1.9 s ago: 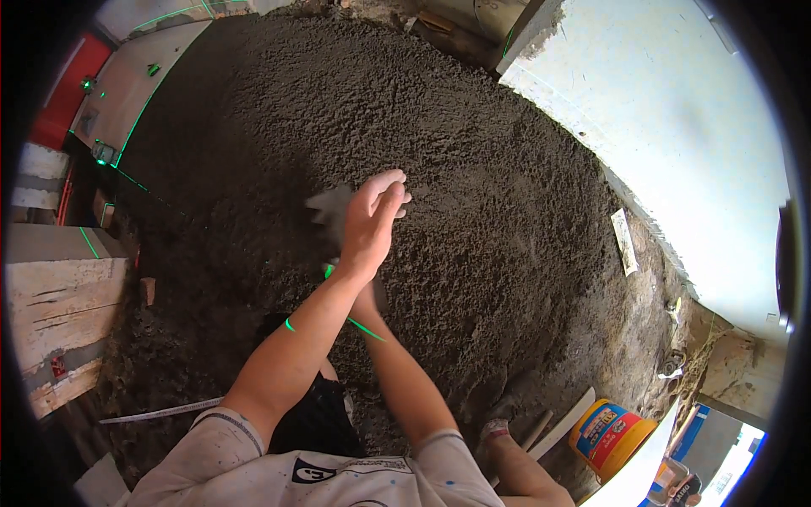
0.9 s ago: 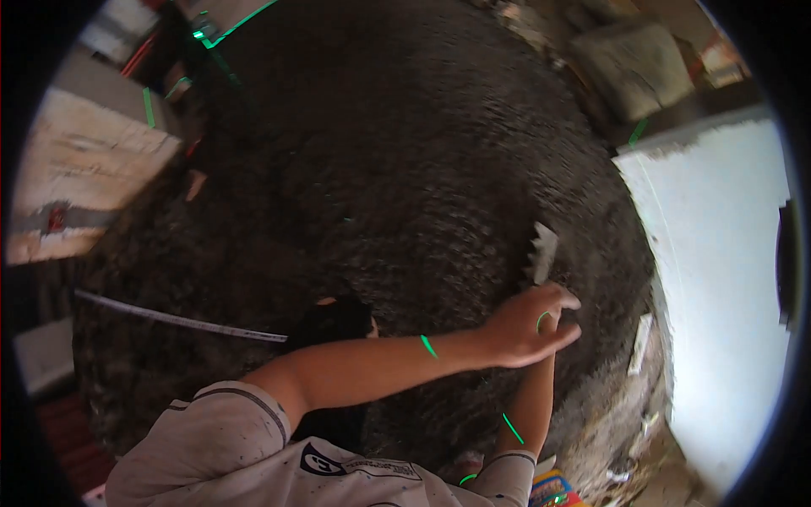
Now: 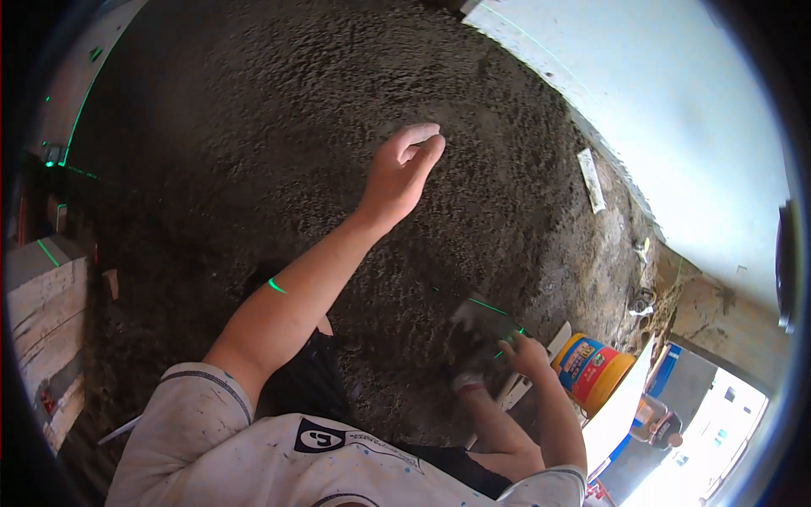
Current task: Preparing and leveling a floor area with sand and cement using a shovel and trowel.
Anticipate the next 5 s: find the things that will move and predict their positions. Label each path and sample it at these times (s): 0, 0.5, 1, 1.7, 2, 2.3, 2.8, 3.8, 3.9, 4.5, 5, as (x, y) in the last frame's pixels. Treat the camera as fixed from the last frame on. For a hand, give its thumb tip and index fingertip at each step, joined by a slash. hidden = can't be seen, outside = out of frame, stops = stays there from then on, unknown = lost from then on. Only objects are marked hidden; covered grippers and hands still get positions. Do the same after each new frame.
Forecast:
notched steel trowel: (484, 336) (697, 316) (644, 317) (562, 315) (528, 313) stops
steel measuring tape strip: (120, 431) (120, 431) (120, 431) (179, 395) (287, 308) (357, 259) (554, 234) (582, 235) (583, 234) (581, 230) (576, 230)
left hand: (439, 141)/(437, 131) (472, 172)/(465, 157) (195, 372)/(192, 371) (199, 347)/(206, 341) (342, 238)/(373, 227) (277, 262)/(298, 262) (438, 329)/(455, 321) (438, 379)/(444, 374) (438, 378)/(444, 373) (437, 374)/(443, 369) (438, 370)/(444, 366)
right hand: (504, 347)/(514, 339) (662, 355)/(666, 345) (572, 253)/(570, 246) (561, 266)/(556, 268) (451, 268)/(427, 225) (642, 214)/(633, 217) (586, 250)/(584, 232) (547, 240)/(549, 226) (548, 235)/(548, 220) (549, 226)/(547, 215) (543, 226)/(540, 217)

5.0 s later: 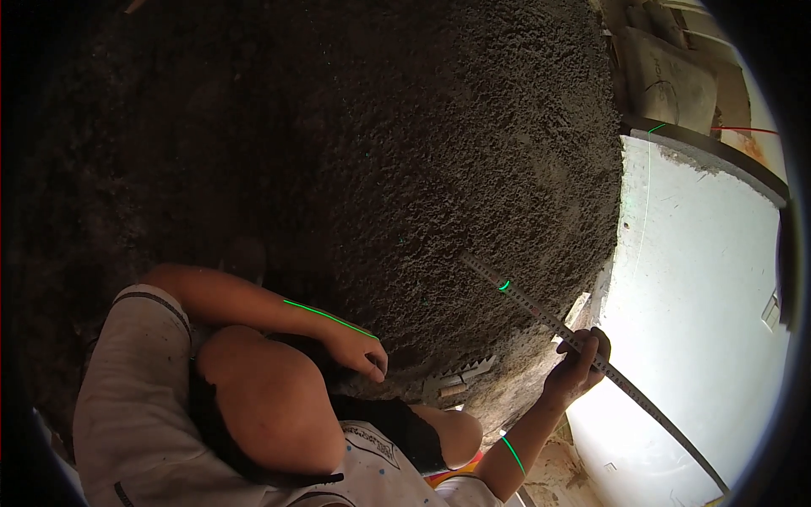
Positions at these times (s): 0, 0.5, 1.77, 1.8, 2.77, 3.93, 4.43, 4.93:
notched steel trowel: (461, 378) (461, 378) (545, 290) (513, 286) (405, 336) (514, 337) (297, 93) (631, 234)
steel measuring tape strip: (596, 360) (591, 392) (695, 329) (695, 321) (675, 307) (708, 313) (710, 276) (745, 239)
left hand: (378, 382)/(379, 379) (487, 343)/(533, 293) (628, 299)/(645, 278) (630, 296)/(645, 276) (623, 287)/(625, 270) (633, 274)/(633, 257) (634, 235)/(638, 217) (654, 168)/(666, 146)
right hand: (595, 340)/(593, 331) (609, 406)/(629, 352) (509, 294)/(494, 304) (480, 296)/(468, 306) (371, 336)/(365, 342) (487, 333)/(475, 336) (277, 134)/(279, 132) (616, 231)/(607, 221)

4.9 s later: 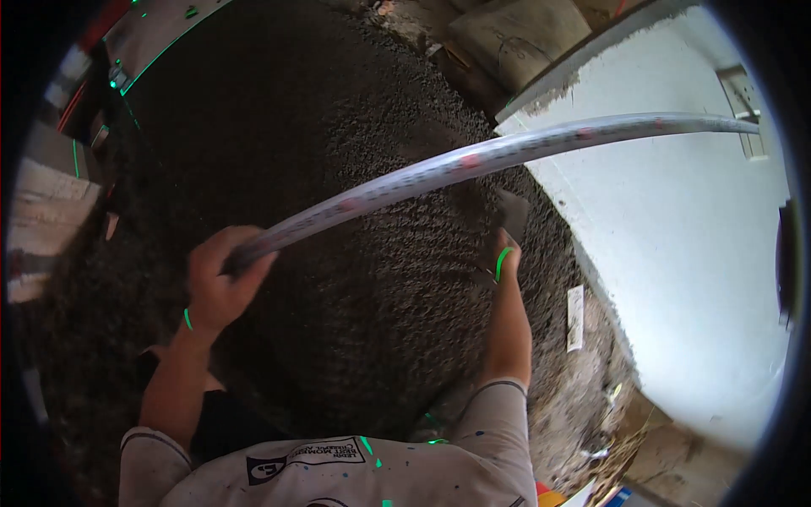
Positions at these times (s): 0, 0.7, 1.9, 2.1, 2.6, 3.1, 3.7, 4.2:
notched steel trowel: (509, 223) (472, 312) (454, 208) (470, 165) (471, 157) (538, 236) (500, 235) (450, 186)
steel measuring tape strip: (482, 158) (479, 263) (157, 202) (133, 225) (169, 221) (157, 228) (109, 235) (58, 312)
left hand: (268, 255)/(260, 240) (225, 406)/(219, 408) (223, 401)/(230, 416) (220, 412)/(229, 428) (237, 401)/(243, 418) (237, 387)/(241, 398) (235, 392)/(239, 402) (228, 404)/(223, 408)
right hand: (502, 228)/(493, 226) (468, 325)/(472, 333) (457, 216)/(461, 228) (464, 175)/(470, 191) (475, 155)/(478, 158) (544, 236)/(551, 242) (502, 229)/(506, 236) (456, 186)/(458, 187)

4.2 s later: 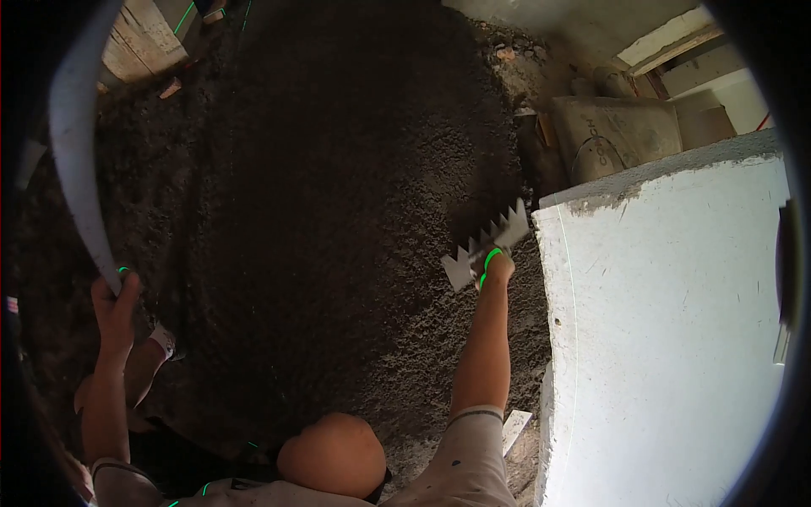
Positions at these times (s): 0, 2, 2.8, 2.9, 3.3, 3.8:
notched steel trowel: (487, 246) (353, 323) (462, 248) (460, 237) (290, 379) (340, 253)
steel measuring tape strip: (72, 114) (129, 140) (126, 122) (124, 120) (121, 111) (63, 132)
left hand: (130, 276)/(126, 277) (142, 283)/(144, 291) (127, 281)/(130, 288) (129, 280)/(132, 287) (129, 274)/(132, 284) (117, 280)/(121, 286)
right hand: (492, 249)/(494, 251) (376, 352)/(384, 351) (473, 252)/(470, 263) (473, 237)/(465, 253) (308, 383)/(308, 391) (359, 287)/(365, 290)

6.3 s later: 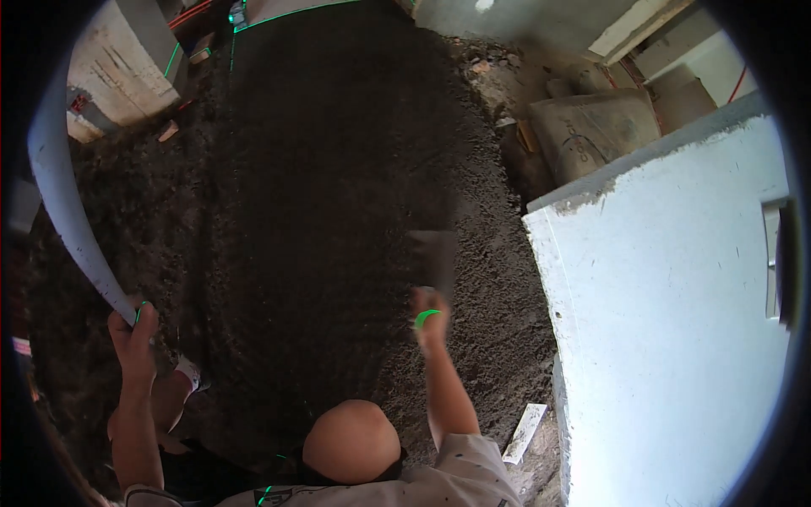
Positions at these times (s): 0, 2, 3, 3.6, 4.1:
notched steel trowel: (432, 273) (502, 319) (337, 409) stops
steel measuring tape strip: (51, 158) (91, 138) (449, 279) (667, 285) (664, 286)
left hand: (143, 310)/(138, 304) (165, 299)/(165, 309) (238, 343)/(219, 312) (247, 384)/(246, 358) (241, 381)/(240, 356)
right hand: (425, 290)/(416, 294) (507, 335)/(516, 333) (396, 249)/(386, 226) (608, 271)/(605, 269) (602, 275)/(600, 273)

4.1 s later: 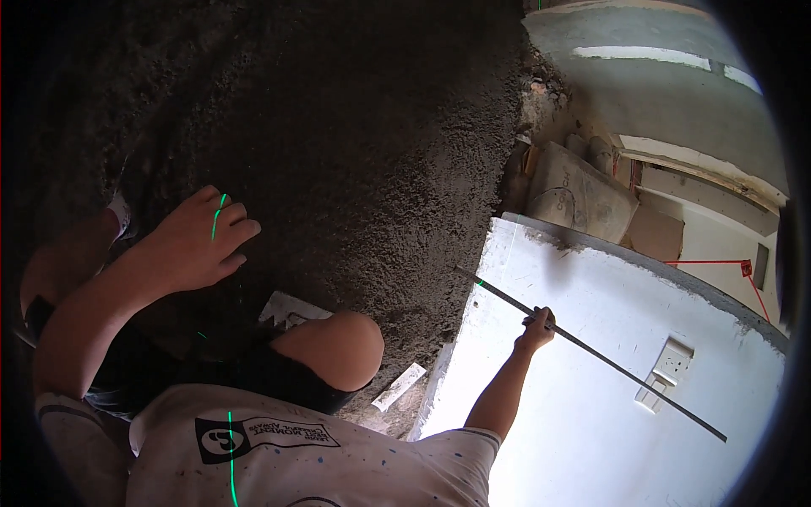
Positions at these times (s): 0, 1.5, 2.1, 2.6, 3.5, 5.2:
notched steel trowel: (294, 312) (294, 312) (294, 312) (294, 312) (320, 314) (326, 298)
steel measuring tape strip: (583, 346) (547, 353) (541, 364) (547, 361) (435, 125) (430, 83)
left hand: (238, 258)/(253, 229) (234, 259)/(251, 226) (236, 258)/(252, 227) (242, 254)/(253, 228) (300, 180)/(297, 164) (276, 163)/(273, 157)
right hand: (546, 310)/(543, 307) (524, 324)/(523, 321) (513, 329)/(516, 325) (517, 325)/(516, 322) (345, 321)/(350, 319) (309, 334)/(311, 328)

